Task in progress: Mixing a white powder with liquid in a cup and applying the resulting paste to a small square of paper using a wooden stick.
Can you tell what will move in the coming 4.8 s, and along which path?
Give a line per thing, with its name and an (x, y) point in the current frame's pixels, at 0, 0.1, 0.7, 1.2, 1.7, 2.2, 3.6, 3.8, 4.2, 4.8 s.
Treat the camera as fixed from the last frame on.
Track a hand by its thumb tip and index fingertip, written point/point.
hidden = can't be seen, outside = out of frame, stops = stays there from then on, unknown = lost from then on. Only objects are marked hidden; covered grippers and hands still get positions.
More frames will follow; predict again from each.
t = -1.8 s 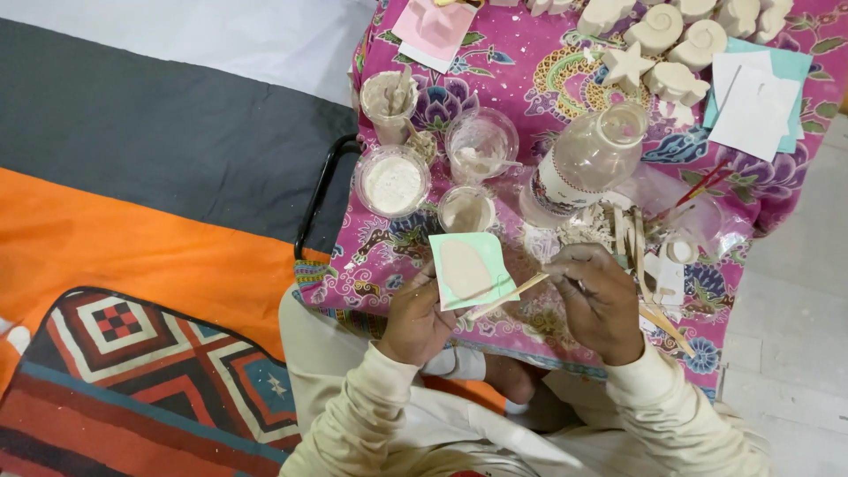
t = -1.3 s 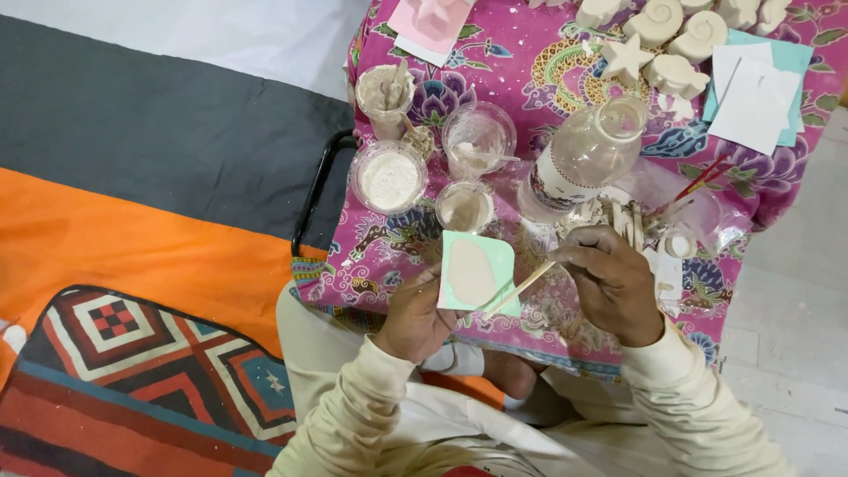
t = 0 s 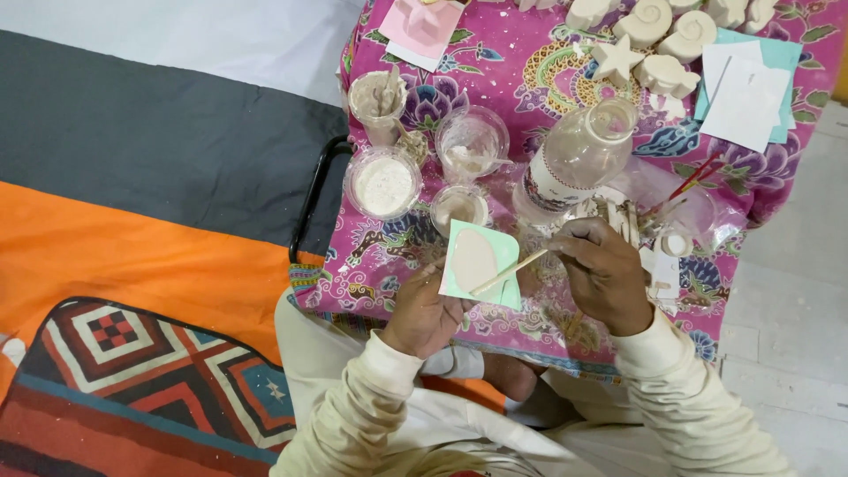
thin wooden stick: (511, 270) (509, 269) (501, 251) (497, 233) (490, 216) (494, 211) (484, 247) (484, 239) (487, 227) (496, 213)
left hand: (456, 266)/(472, 261) (458, 262)/(476, 255) (451, 267)/(469, 259) (447, 268)/(467, 259) (446, 265)/(467, 259) (447, 271)/(469, 254) (447, 264)/(467, 243) (447, 266)/(468, 240) (445, 270)/(470, 249) (440, 271)/(466, 252)
right hand: (557, 241)/(547, 245) (556, 240)/(544, 243) (541, 229)/(533, 230) (538, 215)/(529, 219) (544, 215)/(528, 214) (543, 212)/(532, 212) (531, 239)/(520, 234) (536, 234)/(520, 231) (535, 225)/(526, 223) (543, 218)/(536, 214)

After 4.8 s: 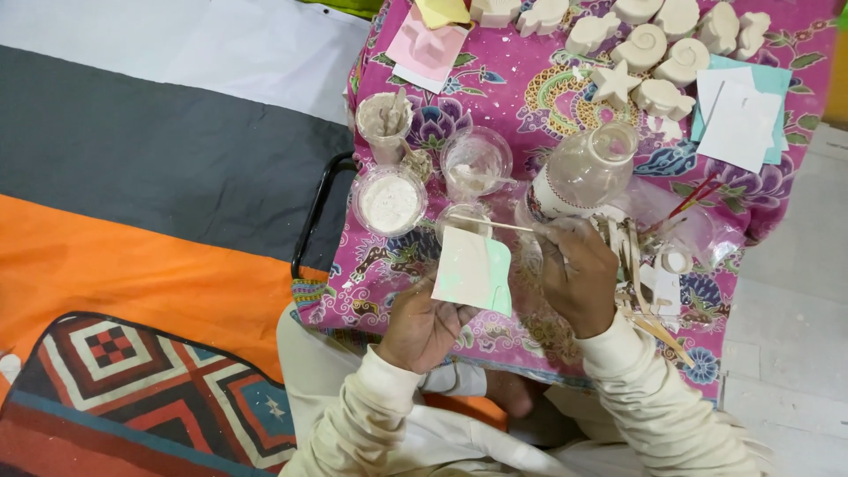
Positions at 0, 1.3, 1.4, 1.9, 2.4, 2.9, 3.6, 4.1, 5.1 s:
mint green square mold: (473, 270) (471, 270) (469, 271) (472, 269) (473, 265) (473, 259) (471, 246) (473, 258) (469, 265)
thin wooden stick: (496, 224) (487, 227) (487, 223) (490, 228) (488, 238) (485, 220) (486, 275) (484, 251) (491, 223)
left hand: (440, 280)/(466, 262) (442, 281)/(464, 250) (441, 282)/(463, 251) (445, 281)/(463, 251) (448, 272)/(470, 244) (447, 268)/(467, 240) (445, 263)/(460, 234) (444, 274)/(460, 242) (439, 280)/(457, 248)
right hand: (541, 228)/(534, 225) (536, 227)/(528, 227) (536, 224)/(530, 225) (538, 226)/(530, 225) (538, 231)/(529, 233) (535, 220)/(526, 219) (535, 264)/(526, 264) (532, 242)/(524, 241) (538, 228)/(531, 228)

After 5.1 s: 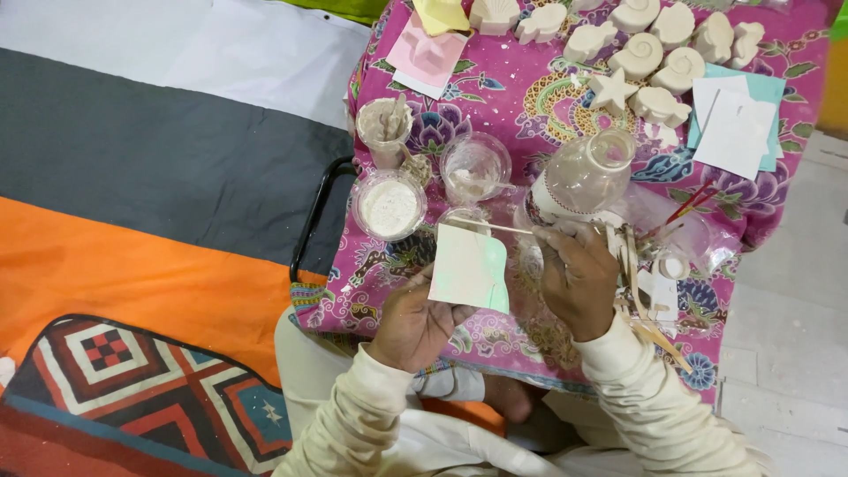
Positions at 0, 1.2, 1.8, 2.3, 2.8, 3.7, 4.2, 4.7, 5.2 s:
mint green square mold: (470, 268) (467, 271) (469, 273) (473, 275) (473, 292) (524, 292) (536, 296) stops
left hand: (441, 282)/(459, 250) (436, 287)/(462, 256) (442, 289)/(463, 253) (445, 290)/(466, 257) (445, 309)/(465, 266) (501, 304)/(516, 275) (520, 308)/(533, 279) (520, 305)/(529, 279) (505, 304)/(514, 285)
right hand: (540, 231)/(533, 231) (542, 229)/(532, 227) (541, 228)/(531, 226) (537, 242)/(526, 240) (535, 238)/(511, 232) (570, 303)/(558, 300) (572, 304)/(567, 301) (571, 297)/(568, 296) (566, 297)/(560, 294)

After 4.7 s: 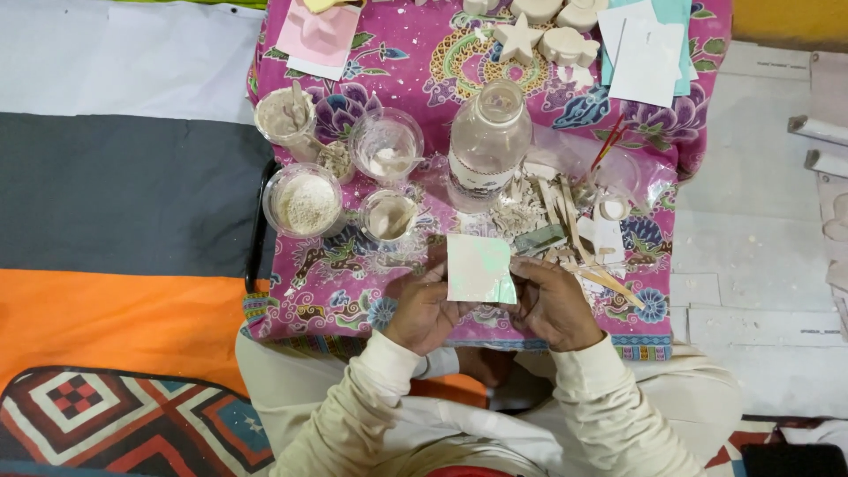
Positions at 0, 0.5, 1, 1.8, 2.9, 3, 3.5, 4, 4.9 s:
left hand: (463, 283)/(470, 255) (452, 284)/(460, 264) (449, 281)/(457, 263) (450, 282)/(445, 263) (489, 322)/(494, 311) (493, 317)/(500, 310) (494, 312)/(495, 314) (464, 311)/(469, 317) (447, 300)/(441, 295)
right hand: (514, 265)/(511, 265) (513, 265)/(507, 263) (517, 268)/(509, 266) (519, 286)/(517, 270) (518, 291)/(512, 273) (517, 294)/(509, 278) (505, 301)/(518, 301) (518, 293)/(517, 283) (524, 302)/(522, 290)

